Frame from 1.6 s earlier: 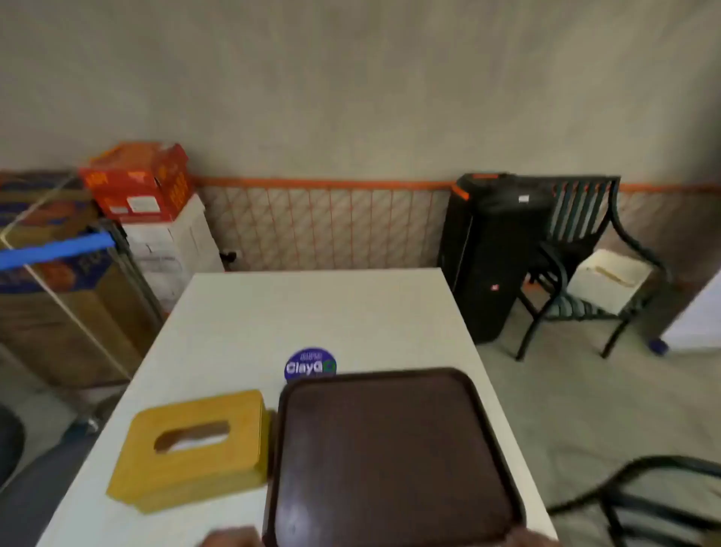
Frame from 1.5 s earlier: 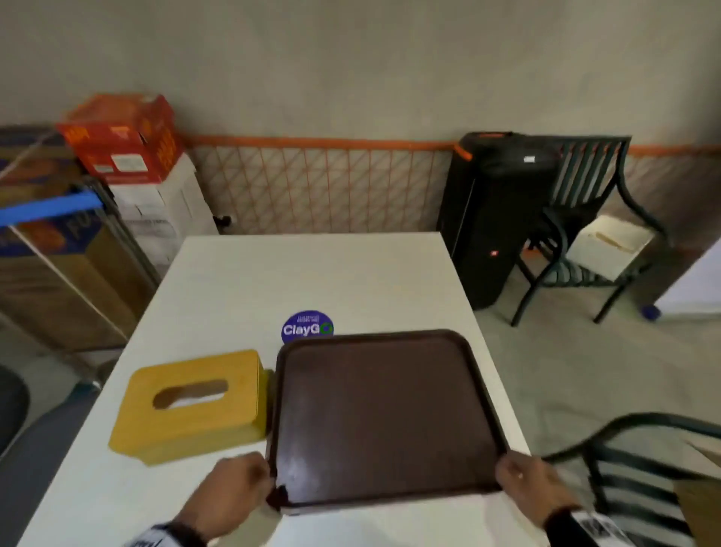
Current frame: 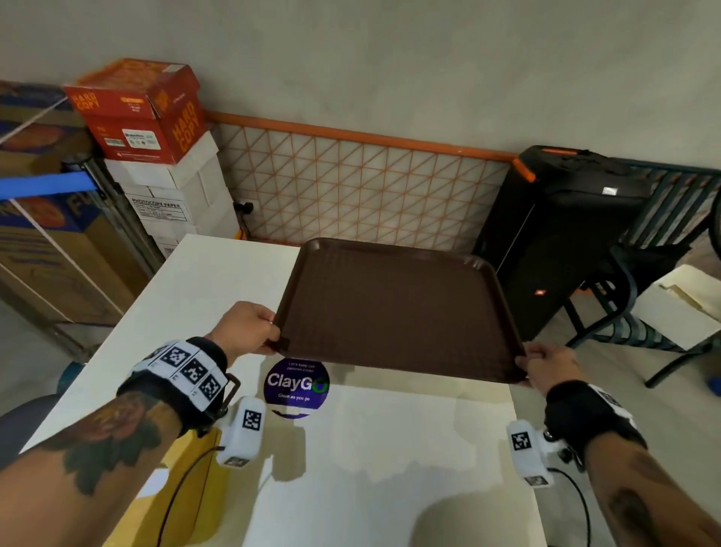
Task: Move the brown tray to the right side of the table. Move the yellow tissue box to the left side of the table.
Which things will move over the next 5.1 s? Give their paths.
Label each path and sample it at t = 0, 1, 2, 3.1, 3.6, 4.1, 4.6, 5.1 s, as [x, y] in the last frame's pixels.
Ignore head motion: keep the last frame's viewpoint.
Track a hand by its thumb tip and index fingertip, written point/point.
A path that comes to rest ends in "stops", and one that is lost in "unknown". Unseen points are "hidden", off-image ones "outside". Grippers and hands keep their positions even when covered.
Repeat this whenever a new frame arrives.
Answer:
brown plastic tray: [397, 309] [386, 320] [389, 318] stops
yellow tissue box: [169, 493] [169, 493] [169, 493] [167, 423] [203, 325] [219, 313] [227, 295] [238, 263]
left hand: [274, 337]/[282, 332] [285, 349]/[293, 338] [260, 350]/[259, 337] [32, 470]/[49, 451] [118, 329]/[126, 326] [142, 335]/[140, 306] [148, 314]/[163, 304] [169, 276]/[181, 271]
right hand: [520, 363]/[519, 350] [483, 372]/[482, 359] [405, 378]/[400, 369] [196, 450]/[201, 418] [216, 338]/[224, 321] [227, 328]/[244, 299] [249, 323]/[233, 304] [262, 295]/[249, 271]

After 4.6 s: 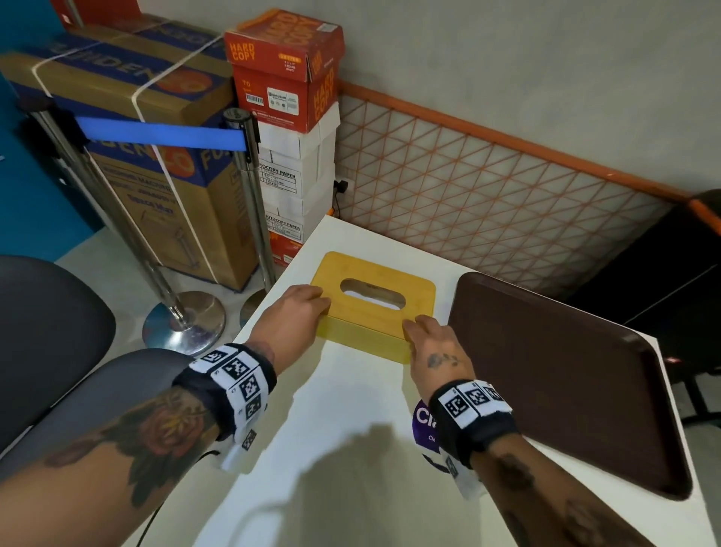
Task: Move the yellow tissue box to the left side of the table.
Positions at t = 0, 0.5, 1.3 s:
yellow tissue box: [373, 303] [384, 269] [381, 263]
left hand: [313, 316]/[325, 306] [333, 275]/[341, 270] [368, 302]/[380, 265]
right hand: [423, 355]/[403, 326] [434, 322]/[415, 286] [462, 358]/[471, 328]

